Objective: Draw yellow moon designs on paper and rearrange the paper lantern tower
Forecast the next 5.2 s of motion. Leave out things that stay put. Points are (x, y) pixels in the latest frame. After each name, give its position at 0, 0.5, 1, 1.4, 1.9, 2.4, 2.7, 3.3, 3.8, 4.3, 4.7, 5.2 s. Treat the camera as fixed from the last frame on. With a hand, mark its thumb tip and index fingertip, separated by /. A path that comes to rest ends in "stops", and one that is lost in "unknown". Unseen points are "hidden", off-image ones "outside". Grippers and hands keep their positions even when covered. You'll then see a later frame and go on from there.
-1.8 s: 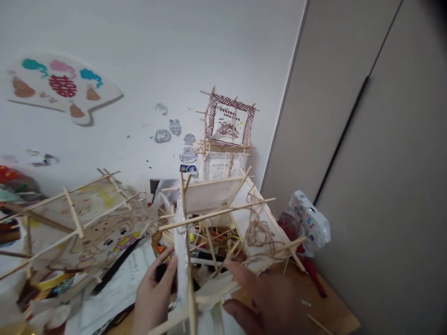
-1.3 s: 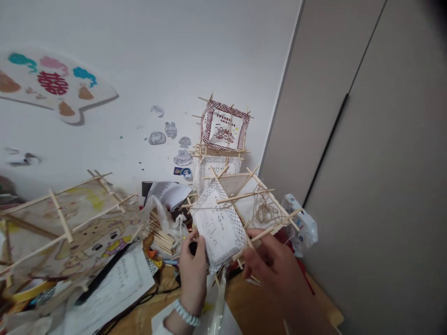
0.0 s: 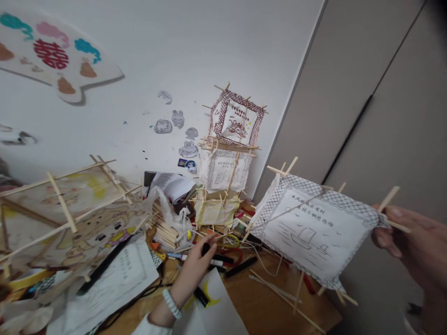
white paper lantern with boat drawing: (314, 233) (304, 229) (306, 223) (301, 244) (300, 226) (275, 226) (285, 228) (286, 213) (278, 214) (296, 214) (335, 201) (328, 206)
small black marker cap: (205, 248) (214, 225) (212, 233) (220, 230) (207, 230) (201, 225) (179, 211) (191, 232) (221, 250) (184, 223) (191, 218) (213, 172)
left hand: (217, 242)/(218, 233) (224, 223)/(226, 220) (220, 229)/(221, 230) (230, 230)/(230, 234) (222, 235)/(222, 239) (216, 226)/(215, 234) (195, 207)/(196, 210) (214, 232)/(218, 234) (232, 250)/(246, 243) (206, 227)/(214, 217) (207, 218)/(204, 225) (228, 175)/(224, 181)
right hand: (378, 210)/(378, 225) (361, 207)/(362, 225) (366, 201)/(366, 223) (360, 221)/(357, 229) (354, 214)/(352, 224) (314, 221)/(308, 228) (330, 228)/(321, 232) (313, 242)/(304, 240) (301, 244)/(291, 239) (322, 238)/(313, 238) (364, 223)/(355, 224) (352, 226)/(342, 227)

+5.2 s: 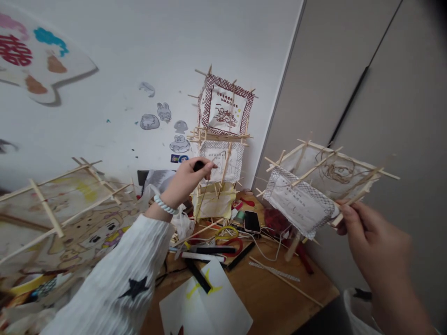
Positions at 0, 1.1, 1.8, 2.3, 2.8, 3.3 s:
white paper lantern with boat drawing: (320, 191) (305, 189) (270, 205) (271, 205) (263, 200) (260, 202)
small black marker cap: (199, 166) (205, 121) (157, 263) (173, 259) (191, 254) hidden
left hand: (215, 167)/(213, 174) (224, 117)/(221, 125) (175, 259)/(174, 266) unknown
right hand: (342, 208)/(334, 210) (326, 202)/(318, 206) (300, 236)/(290, 233) (295, 241)/(285, 232) (275, 243)/(265, 237) (269, 251)/(263, 239)

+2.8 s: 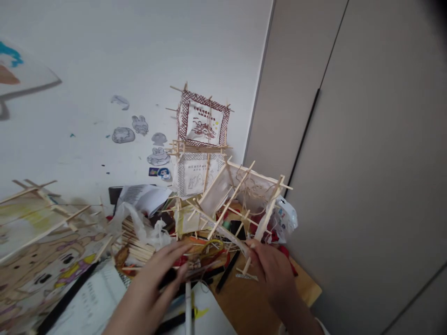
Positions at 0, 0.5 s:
left hand: (184, 266)/(190, 248) (213, 234)/(214, 236)
right hand: (252, 252)/(245, 247) (248, 261)/(243, 249)

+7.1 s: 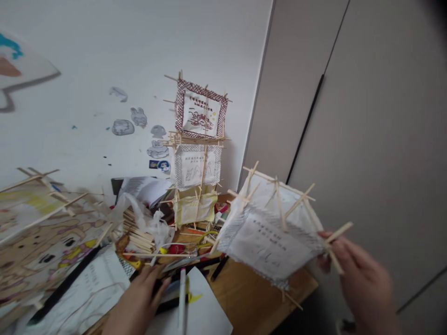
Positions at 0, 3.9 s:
white paper lantern with boat drawing: (272, 233) (234, 192)
right hand: (329, 242)/(318, 235) (240, 153)/(242, 147)

